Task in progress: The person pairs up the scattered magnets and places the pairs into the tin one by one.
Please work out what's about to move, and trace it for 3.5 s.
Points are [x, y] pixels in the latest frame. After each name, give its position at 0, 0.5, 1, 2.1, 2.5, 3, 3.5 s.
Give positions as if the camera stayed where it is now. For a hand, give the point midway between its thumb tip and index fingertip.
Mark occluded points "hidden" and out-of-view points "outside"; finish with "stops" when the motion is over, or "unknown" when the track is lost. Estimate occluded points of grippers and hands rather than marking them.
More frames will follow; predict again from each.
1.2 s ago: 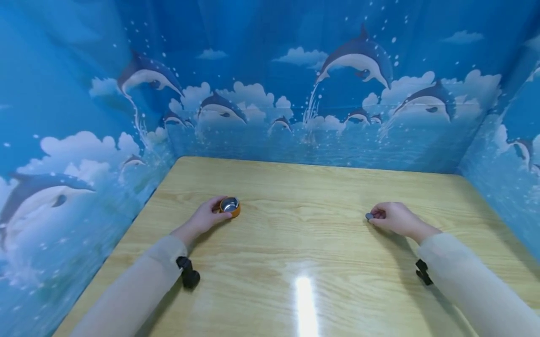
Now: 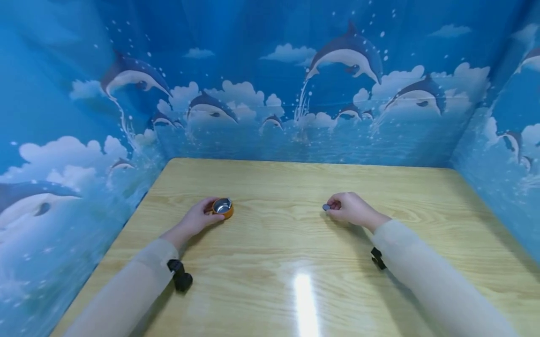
pair of small gray magnets: [326, 207] [309, 204] [295, 203] [256, 203] [229, 207] hidden hidden
right hand: [327, 211] [309, 208] [295, 206] [256, 207] [231, 210] [228, 209] [251, 205]

